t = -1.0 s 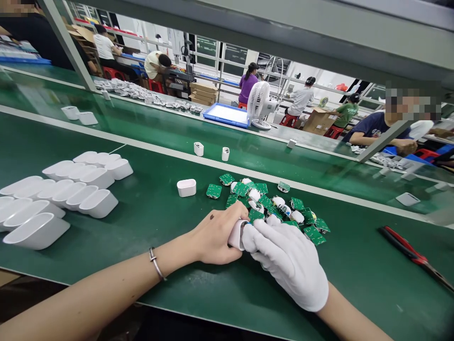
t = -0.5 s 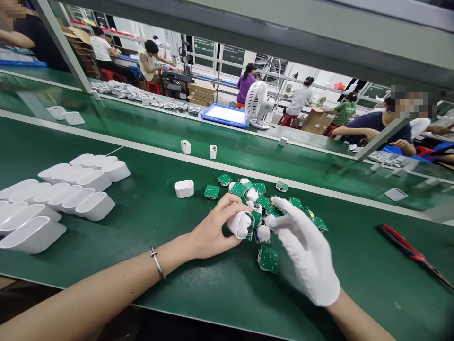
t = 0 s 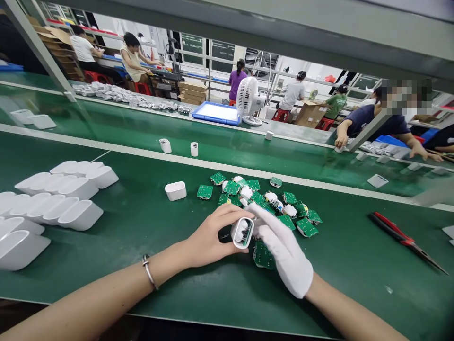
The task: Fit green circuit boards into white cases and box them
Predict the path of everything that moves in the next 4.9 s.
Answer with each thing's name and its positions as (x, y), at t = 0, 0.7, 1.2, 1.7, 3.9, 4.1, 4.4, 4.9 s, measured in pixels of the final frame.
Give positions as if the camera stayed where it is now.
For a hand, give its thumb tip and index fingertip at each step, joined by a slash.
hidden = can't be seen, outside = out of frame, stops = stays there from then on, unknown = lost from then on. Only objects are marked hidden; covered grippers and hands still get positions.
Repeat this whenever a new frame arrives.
white plastic case: (242, 232) (257, 148) (173, 136) stops
white plastic case: (175, 190) (175, 182) (176, 181) (217, 212) (215, 264) hidden hidden (153, 172)
green circuit board: (276, 182) (276, 182) (274, 182) (239, 226) (226, 256) (189, 222) (169, 204) hidden
left hand: (250, 248)/(255, 217) (184, 186)/(177, 182) (189, 187)/(170, 162) (227, 221)/(237, 195) (250, 267)/(251, 224) (232, 233)/(234, 193) (217, 211)/(211, 176) (147, 175)/(145, 172)
right hand: (261, 226)/(250, 204) (270, 157)/(273, 160) (280, 185)/(267, 182) (258, 230)/(258, 211) (238, 238)/(235, 221) (219, 223)/(228, 188) (202, 213)/(212, 177) unknown

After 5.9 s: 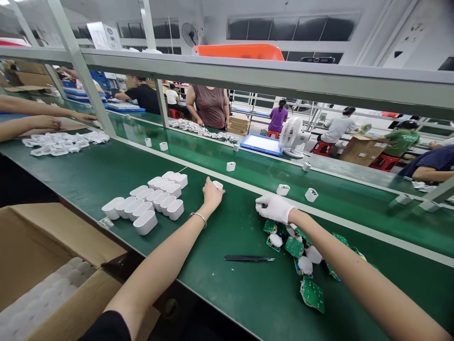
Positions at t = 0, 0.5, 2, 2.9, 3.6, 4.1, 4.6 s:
white plastic case: (218, 187) (262, 209) (290, 204) (341, 209) (324, 195) (331, 194) (291, 194)
green circuit board: (261, 206) (286, 214) (283, 214) (282, 218) hidden hidden hidden
left hand: (224, 191)/(213, 176) (270, 215)/(268, 203) (264, 217)/(281, 200) (276, 229)/(274, 198) (210, 179)/(203, 175) (180, 177)/(173, 172) (186, 179)/(182, 176)
right hand: (262, 209)/(259, 212) (283, 223)/(287, 205) (277, 219)/(280, 228) (301, 213)/(291, 196) (315, 199)/(315, 203) (313, 200)/(313, 196) (264, 208)/(255, 200)

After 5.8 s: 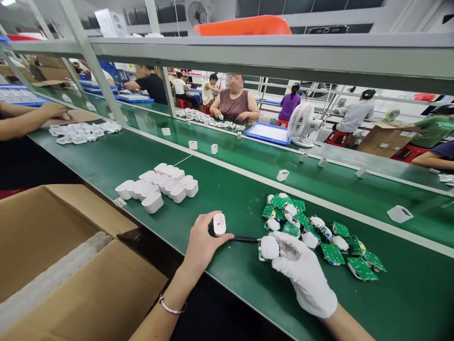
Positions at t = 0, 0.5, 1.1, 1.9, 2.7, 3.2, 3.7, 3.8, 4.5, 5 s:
white plastic case: (219, 224) (260, 260) (281, 265) (310, 177) (288, 177) stops
white plastic case: (191, 188) (191, 188) (191, 188) (192, 186) (203, 216) (260, 251) (261, 253) (260, 251) (258, 253) (262, 253)
green circuit board: (268, 248) (264, 265) (261, 272) hidden hidden hidden hidden hidden hidden hidden
green circuit board: hidden hidden hidden (272, 201) (276, 200) (295, 221) (280, 259) (280, 256) (273, 265) (271, 265)
left hand: (231, 234)/(222, 213) (252, 258)/(264, 238) (268, 271)/(268, 245) (190, 192)/(190, 189) (214, 224)/(200, 207) (262, 263)/(258, 236) (261, 266)/(264, 238) (260, 263)/(262, 236) (256, 261)/(267, 240) (257, 260)/(270, 241)
right hand: (272, 260)/(272, 235) (267, 277)/(272, 258) (276, 268)/(267, 228) (306, 178)/(310, 179) (287, 208)/(269, 201) (297, 214)/(289, 217) (288, 243)/(277, 236) (288, 244)/(277, 236) (274, 268)/(266, 253) (274, 266)/(267, 243)

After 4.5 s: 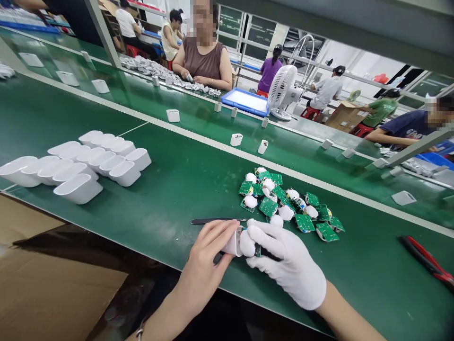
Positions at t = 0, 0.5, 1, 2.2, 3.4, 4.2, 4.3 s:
white plastic case: (231, 242) (238, 240) (238, 238) (243, 244) (250, 254) (234, 247) (229, 251)
green circuit board: (248, 243) (246, 244) (254, 242) (246, 250) (245, 258) (231, 241) (230, 243)
left hand: (229, 245)/(243, 223) (231, 245)/(246, 224) (229, 245)/(243, 224) (232, 249)/(245, 228) (236, 257)/(249, 237) (232, 251)/(224, 232) (227, 251)/(220, 239)
right hand: (250, 253)/(242, 238) (250, 251)/(243, 229) (257, 250)/(254, 221) (249, 262)/(252, 220) (248, 247)/(245, 254) (224, 222)/(219, 214) (222, 219)/(218, 216)

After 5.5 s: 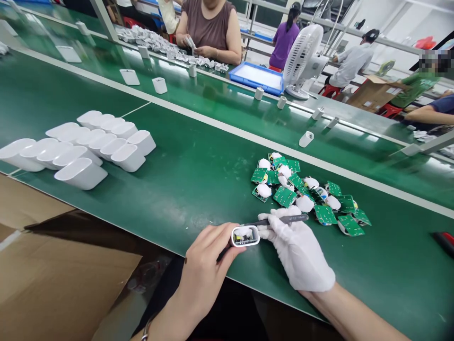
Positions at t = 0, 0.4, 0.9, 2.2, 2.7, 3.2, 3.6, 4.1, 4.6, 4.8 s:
white plastic case: (245, 236) (249, 234) (250, 234) hidden hidden (273, 135) (337, 114) (287, 106) stops
white plastic case: (142, 143) (142, 143) (142, 143) (142, 143) (142, 143) (198, 150) (229, 160) (231, 156) (240, 160) (239, 159)
green circuit board: (245, 238) (245, 237) (244, 235) (242, 235) (205, 235) hidden hidden hidden hidden hidden
green circuit board: hidden hidden hidden hidden hidden hidden (278, 152) (269, 144) (260, 131) (248, 133)
black tweezers: (282, 220) (281, 222) (295, 225) (297, 216) (263, 221) stops
left hand: (238, 242)/(243, 232) (239, 242)/(244, 231) (240, 240)/(242, 232) (238, 241)/(242, 231) (171, 181)/(167, 159) (183, 149)/(194, 153) (225, 165)/(233, 157) (233, 170)/(236, 152) (242, 169)/(248, 147) (243, 167)/(249, 144)
right hand: (270, 215)/(276, 214) (269, 218)/(275, 217) (281, 217)/(287, 220) (278, 216)/(276, 203) (224, 248)/(209, 210) (259, 155)/(255, 154) (303, 136)/(312, 133) (266, 155)/(266, 151) (269, 158)/(271, 142) (262, 168)/(259, 155)

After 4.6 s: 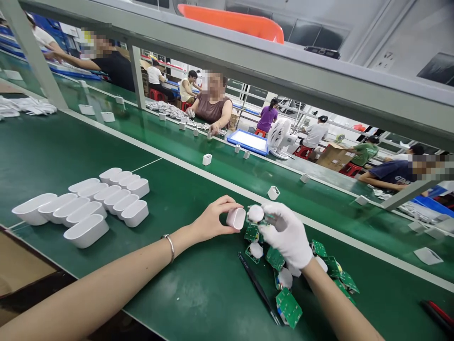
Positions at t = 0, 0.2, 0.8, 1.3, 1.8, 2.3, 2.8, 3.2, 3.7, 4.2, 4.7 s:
white plastic case: (236, 218) (235, 217) (233, 219) (241, 228) (235, 219) (239, 225) (240, 227) stops
green circuit board: (255, 215) (248, 220) (242, 221) (249, 225) (237, 220) (240, 227) (240, 228) (239, 228) (244, 230) stops
black tweezers: (258, 288) (258, 288) (258, 288) (258, 288) (249, 268) (271, 213) (271, 216) (269, 216) (272, 217) (267, 218) (271, 218)
left hand: (238, 229)/(244, 209) (240, 228)/(245, 208) (237, 226)/(245, 209) (244, 239)/(252, 217) (236, 231)/(245, 215) (240, 238)/(249, 225) (241, 242)/(252, 224) (242, 242)/(252, 224) (242, 241)/(255, 223) stops
right hand: (261, 221)/(261, 208) (255, 231)/(253, 220) (251, 229)/(244, 219) (243, 227)/(241, 210) (256, 297)/(259, 289) (270, 206)/(267, 210) (264, 209)/(266, 213) (263, 209)/(264, 213) (266, 209)/(267, 213) (263, 210)/(263, 215) (268, 211)/(267, 215)

